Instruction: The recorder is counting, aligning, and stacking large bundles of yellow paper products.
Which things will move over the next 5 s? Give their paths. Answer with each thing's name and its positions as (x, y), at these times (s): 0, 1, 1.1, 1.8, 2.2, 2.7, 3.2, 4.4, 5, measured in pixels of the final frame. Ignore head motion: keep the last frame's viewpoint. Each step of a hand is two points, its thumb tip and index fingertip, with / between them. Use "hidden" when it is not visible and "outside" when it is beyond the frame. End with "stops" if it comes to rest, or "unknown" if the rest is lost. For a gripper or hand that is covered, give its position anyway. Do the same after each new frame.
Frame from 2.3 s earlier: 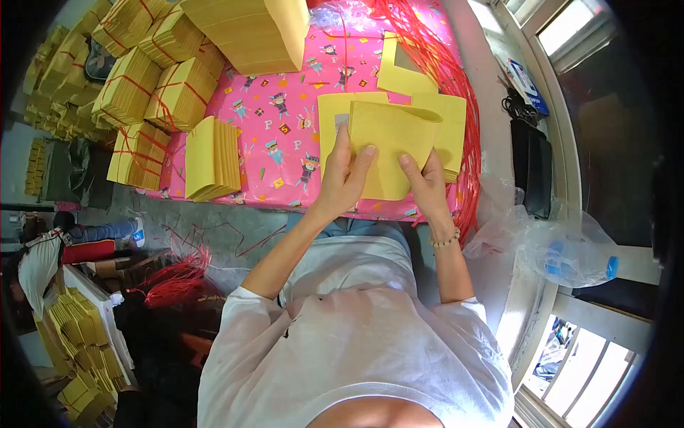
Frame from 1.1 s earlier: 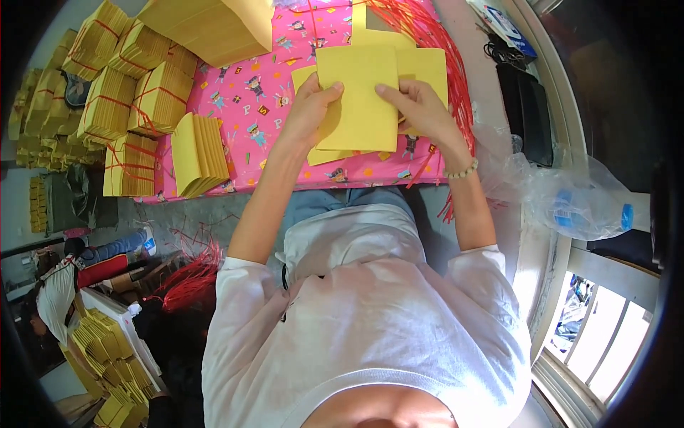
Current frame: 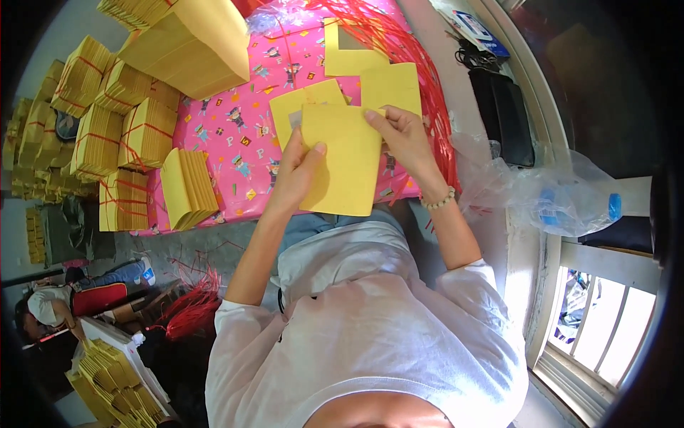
folded yellow paper packet: (341, 158) (387, 94) (388, 94) (388, 102) (382, 99) (383, 99) (383, 99) (386, 100) hidden
stack of folded yellow papers: (391, 91) (391, 91) (391, 91) (391, 91) (391, 91) (391, 91) (391, 91) (397, 111) (396, 109)
left hand: (325, 145)/(325, 120) (374, 81)/(371, 80) (376, 82)/(372, 81) (379, 92)/(370, 86) (373, 89)/(362, 87) (373, 89)/(362, 88) (372, 90)/(362, 88) (373, 91)/(364, 88) (383, 95)/(368, 87)
right hand: (370, 116)/(366, 127) (414, 109)/(419, 119) (414, 109)/(419, 119) (430, 123)/(428, 122) (431, 170)/(429, 156) (422, 172)/(422, 151) (423, 173)/(421, 149) (409, 102)/(413, 99) (401, 109)/(408, 110)

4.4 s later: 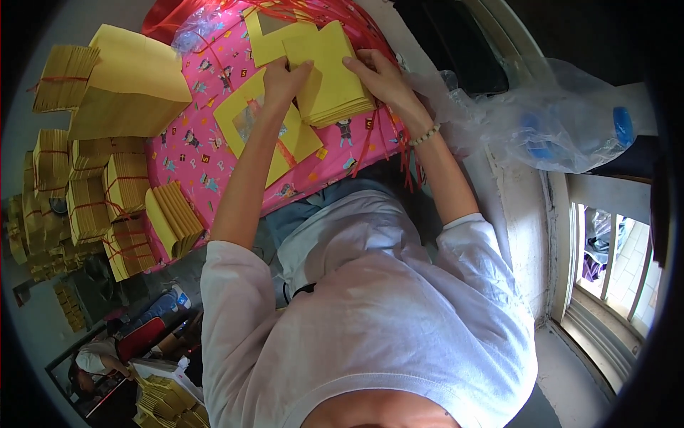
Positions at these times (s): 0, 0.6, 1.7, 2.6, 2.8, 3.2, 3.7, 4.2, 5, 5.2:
stack of folded yellow papers: (330, 77) (334, 75) (318, 59) (261, 113) (257, 116) (255, 117) (257, 117) (251, 120) (244, 125) (244, 125)
left hand: (310, 63)/(303, 63) (321, 64)/(305, 60) (308, 55)/(295, 46) (257, 115)/(234, 109) (259, 120)/(226, 116) (259, 121)/(225, 109) (259, 120)/(218, 112) (260, 118)/(227, 91) (246, 106)/(206, 94) (226, 113)/(191, 107)
right hand: (347, 61)/(357, 56) (347, 70)/(360, 68) (333, 54)/(334, 51) (266, 87)/(274, 61) (265, 88)/(266, 66) (264, 83)/(267, 63) (257, 108)/(245, 70) (281, 155)/(264, 136) (266, 109)/(256, 106) (250, 111)/(239, 107)

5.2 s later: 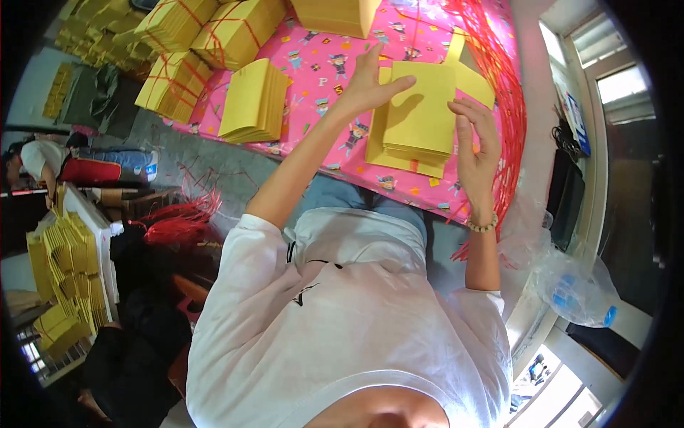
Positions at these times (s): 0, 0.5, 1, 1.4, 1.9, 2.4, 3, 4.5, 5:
fanned stack of folded yellow papers: (253, 102) (253, 102) (258, 101) (257, 99) (253, 104) (266, 103) (275, 109) (260, 108) (265, 110)
left hand: (410, 85)/(376, 45) (236, 98)/(215, 87) (253, 105)/(236, 95) (244, 106)/(236, 96) (239, 108)/(248, 106) (241, 113)/(262, 102) (250, 115)/(268, 105) (256, 106)/(253, 96) (257, 108)/(253, 106)
right hand: (460, 118)/(454, 106) (294, 112)/(296, 112) (272, 99)/(273, 112) (241, 104)/(252, 112) (250, 119)/(273, 103) (280, 106)/(284, 113) (286, 115)/(300, 119) outside unknown

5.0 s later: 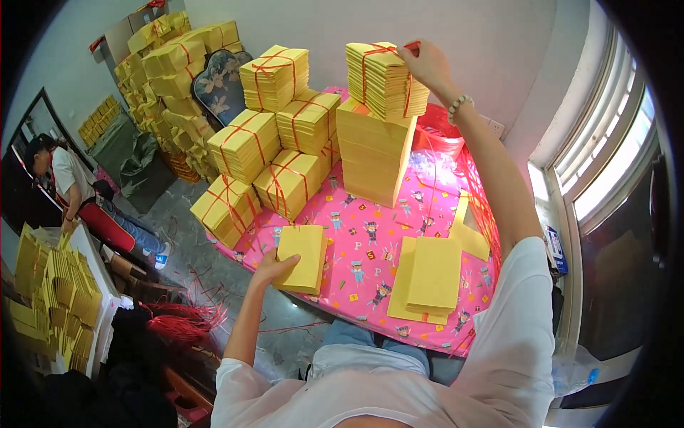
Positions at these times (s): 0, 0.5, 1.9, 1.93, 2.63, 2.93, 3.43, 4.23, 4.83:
yellow paper bundle tied with red string: (386, 79) (386, 79) (464, 206) (463, 205) (470, 202) stops
thick stack of gold-printed yellow sheets: (375, 135) (375, 135) (375, 135) (375, 135) (375, 135) (371, 122) (376, 124) (386, 122) (387, 116)
left hand: (298, 256)/(290, 251) (296, 259)/(286, 244) (326, 244)/(314, 214) (326, 239)/(314, 210) (328, 154)/(337, 159) (332, 145)/(346, 156) (333, 138)/(346, 151) (332, 119)/(355, 137) (334, 111)/(354, 126)
right hand: (399, 48)/(408, 48) (404, 50)/(405, 50) (486, 201)/(489, 201) (487, 197)/(490, 197) (393, 167)/(414, 147) (389, 176)/(409, 152) (405, 169)/(405, 147) (412, 157)/(410, 147) (419, 132)/(413, 147)

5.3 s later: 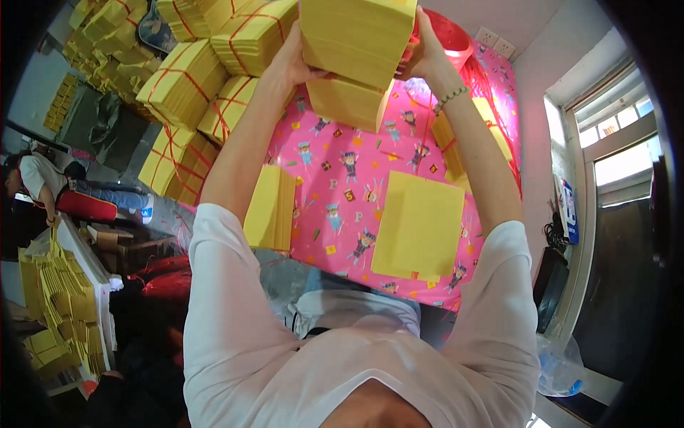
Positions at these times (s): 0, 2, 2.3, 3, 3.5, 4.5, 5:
thick stack of gold-printed yellow sheets: (356, 34) (324, 234) (322, 228) (331, 219) (336, 193) (338, 242) (338, 242)
left hand: (308, 13)/(332, 29) (269, 269)/(292, 252) (266, 275)/(292, 260) (278, 265)/(310, 262) (289, 244)/(315, 239) (307, 270)/(301, 259) (297, 238)/(295, 228)
right hand: (419, 10)/(390, 34) (379, 260)/(363, 245) (381, 303)/(396, 271) (348, 291)/(332, 275) (355, 263)/(341, 242) (352, 240)/(353, 234) (350, 234)/(351, 226)

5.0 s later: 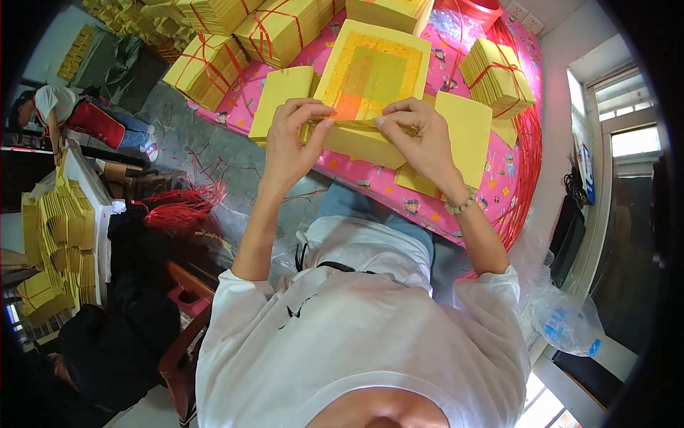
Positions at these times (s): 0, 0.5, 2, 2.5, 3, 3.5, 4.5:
thin sheaf of gold-printed yellow sheets: (373, 75) (374, 73) (394, 50) (396, 55) (401, 57) (405, 59) (414, 88)
left hand: (328, 122)/(327, 113) (330, 120)/(329, 111) (369, 73)/(361, 37) (380, 60)/(373, 34) (386, 38)/(387, 32) (390, 44)/(392, 31) (395, 86)/(386, 49)
right hand: (383, 122)/(383, 119) (384, 120)/(383, 116) (380, 103)/(394, 55) (395, 75)/(412, 44) (416, 51)/(404, 49) (417, 59)/(413, 48) (429, 88)/(421, 75)

